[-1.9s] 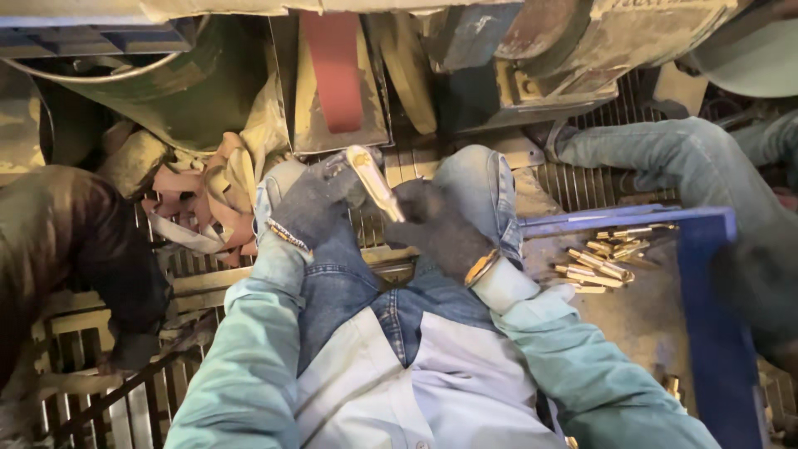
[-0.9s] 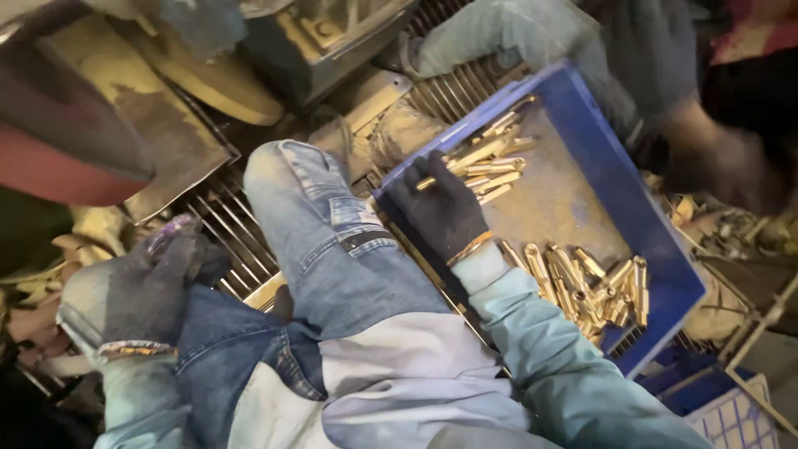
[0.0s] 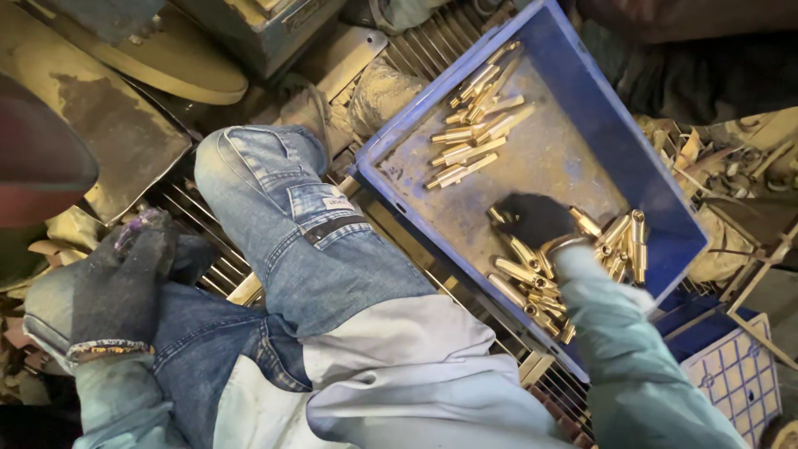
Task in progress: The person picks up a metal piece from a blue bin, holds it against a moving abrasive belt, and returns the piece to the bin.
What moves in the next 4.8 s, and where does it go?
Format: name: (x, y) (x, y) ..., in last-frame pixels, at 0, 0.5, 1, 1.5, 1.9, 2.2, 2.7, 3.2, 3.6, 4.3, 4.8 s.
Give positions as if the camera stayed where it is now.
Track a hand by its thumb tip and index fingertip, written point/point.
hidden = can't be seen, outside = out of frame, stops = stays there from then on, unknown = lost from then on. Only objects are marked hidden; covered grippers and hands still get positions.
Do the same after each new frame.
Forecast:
brass metal piece: (514, 237) (509, 192) (161, 239) (130, 194) (124, 191) (112, 196) (111, 204) (107, 210) (105, 193) (127, 180) (133, 179)
left hand: (155, 235)/(158, 222) (152, 227)/(171, 215) (129, 233)/(160, 222) (73, 230)/(104, 224) (84, 226)/(109, 226) (74, 224)/(104, 222) (78, 229)/(103, 228) (71, 235)/(92, 230) (38, 236)/(85, 241) (149, 227)/(162, 227) (141, 225)/(156, 227)
right hand: (495, 218)/(500, 204) (517, 163)/(507, 149) (159, 282)/(122, 210) (168, 181)/(166, 162) (158, 173)/(170, 156) (177, 177)/(153, 174) (175, 192)/(148, 186) (136, 174)/(140, 173) (119, 161)/(116, 156) (104, 136)/(108, 138) (123, 133)/(119, 133)

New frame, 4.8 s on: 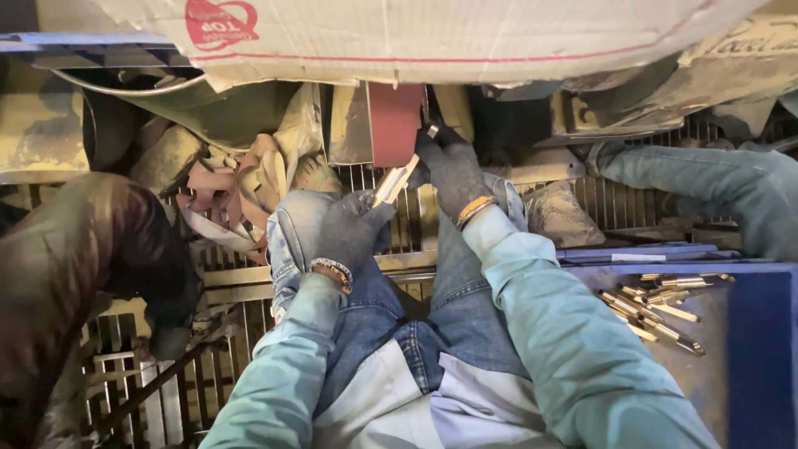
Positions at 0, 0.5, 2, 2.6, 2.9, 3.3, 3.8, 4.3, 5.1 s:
brass metal piece: (403, 173) (428, 206) (399, 193) (400, 184) (402, 188) (410, 186) (433, 247) (415, 190) (423, 181)
left hand: (389, 208)/(389, 213) (396, 241)/(382, 212) (381, 212)/(385, 198) (371, 194)/(375, 184) (376, 193)/(384, 191) (376, 199)/(380, 189) (384, 274)/(376, 224) (381, 204)/(387, 199) (394, 188)/(400, 194)
right hand: (421, 142)/(413, 138) (454, 208)/(449, 182) (422, 214)/(421, 198) (432, 176)/(422, 169) (428, 183)/(412, 173) (435, 173)/(434, 170) (463, 254)/(460, 219) (444, 187)/(438, 175) (456, 185)/(449, 172)

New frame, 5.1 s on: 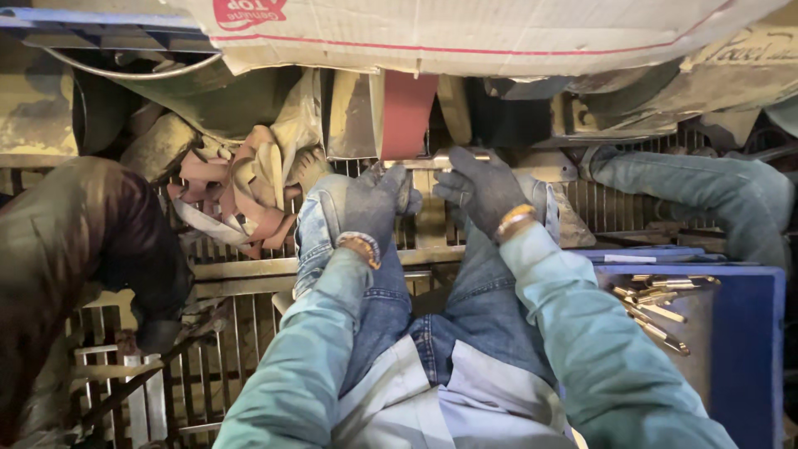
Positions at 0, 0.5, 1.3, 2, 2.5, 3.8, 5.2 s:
brass metal piece: (430, 162) (453, 169) (666, 306) (670, 297) (670, 297) hidden hidden
brass metal piece: hidden hidden hidden (629, 400) (624, 392) (418, 160) (401, 167)
left hand: (402, 169)/(407, 175) (413, 173)/(418, 182) (426, 205)/(421, 210) (418, 210)/(414, 203) (422, 208)/(420, 198) (381, 170)/(387, 167) (369, 168)/(377, 183)
right hand: (463, 168)/(456, 155) (481, 167)/(473, 160) (671, 305)/(659, 296) (640, 364)/(649, 354) (609, 373)/(607, 366) (447, 165)/(449, 150) (438, 186)/(418, 168)

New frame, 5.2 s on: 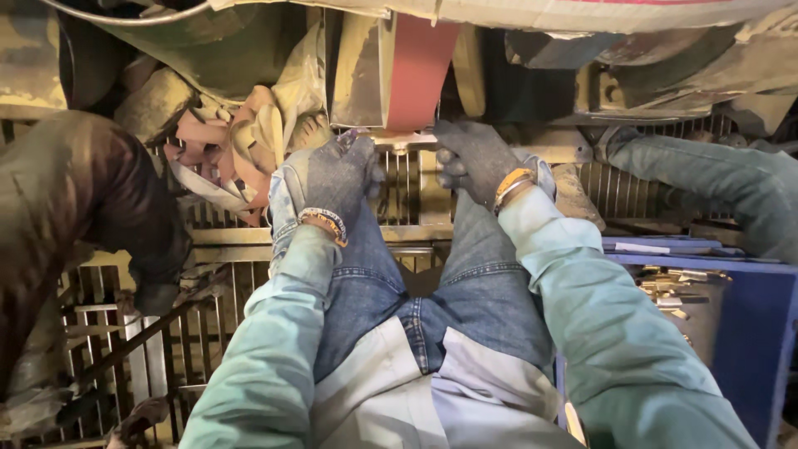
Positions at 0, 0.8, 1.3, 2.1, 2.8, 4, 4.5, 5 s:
brass metal piece: (401, 138) (424, 134) (410, 137) (486, 172) (457, 181) (412, 120) (429, 135) (410, 127)
left hand: (368, 139)/(376, 155) (393, 172)/(396, 166) (396, 168)/(396, 186) (415, 227)/(416, 192) (389, 164)/(398, 170) (378, 130)/(382, 126) (386, 154)/(387, 132) (385, 135)/(391, 145)
right hand: (441, 160)/(420, 141) (451, 109)/(443, 102) (439, 125)/(426, 112) (494, 163)/(505, 119) (479, 183)/(473, 147) (441, 112)/(439, 110) (453, 138)/(449, 120) (441, 124)/(432, 120)

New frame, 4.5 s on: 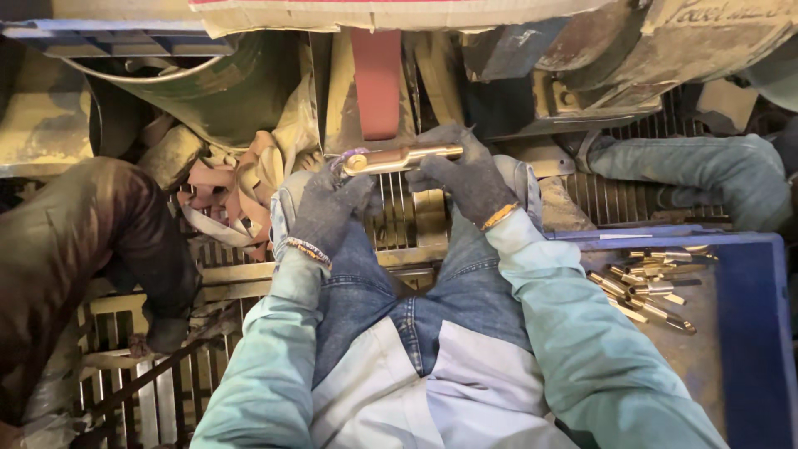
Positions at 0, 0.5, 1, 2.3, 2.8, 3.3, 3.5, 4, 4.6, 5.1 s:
brass metal piece: (401, 158) (390, 155) (403, 154) (411, 204) (428, 206) (653, 266) (661, 280) hidden hidden hidden
left hand: (366, 179)/(368, 160) (367, 162)/(374, 171) (378, 161)/(385, 159) (381, 199)/(393, 180) (389, 219)/(405, 205) (387, 203)/(399, 193) (381, 209)/(403, 191) (471, 184)/(487, 178) (458, 218)/(465, 195) (387, 208)/(384, 205)
right hand: (426, 159)/(422, 144) (418, 149)/(411, 146) (431, 157)/(426, 149) (429, 243)/(428, 208) (454, 247)/(442, 216) (632, 253)/(619, 247) (641, 272)/(644, 260) (581, 313)/(506, 281) (625, 285)/(603, 259) (632, 381)/(632, 380)

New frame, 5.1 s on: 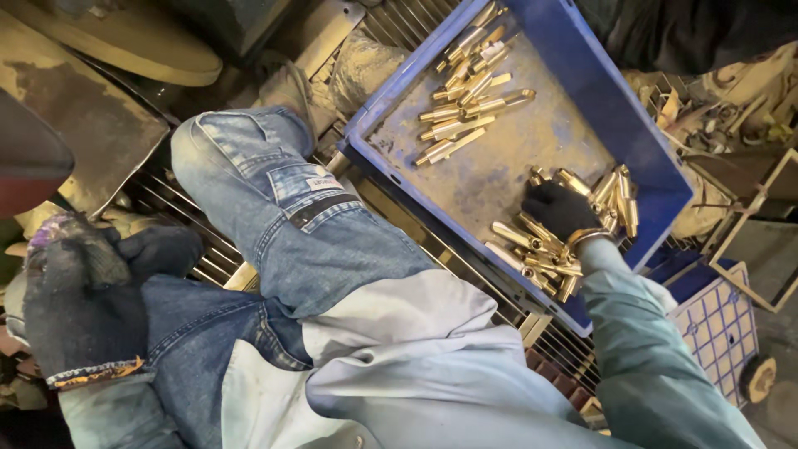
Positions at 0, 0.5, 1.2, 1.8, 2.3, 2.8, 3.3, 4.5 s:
brass metal piece: hidden (561, 200) (461, 168) (121, 261) (109, 187) (101, 184) (90, 191) (80, 185)
left hand: (107, 250)/(108, 247) (105, 253)/(105, 249) (130, 233)/(121, 196) (86, 244)/(124, 225) (66, 238)/(77, 207) (52, 225)/(75, 207) (53, 224)/(68, 208) (26, 219)/(65, 218)
right hand: (524, 198)/(528, 194) (542, 200)/(561, 188) (480, 87)/(438, 106) (132, 306)/(112, 259) (144, 173)/(130, 144) (140, 163)/(153, 153) (120, 153)/(121, 164) (134, 163)/(118, 161)

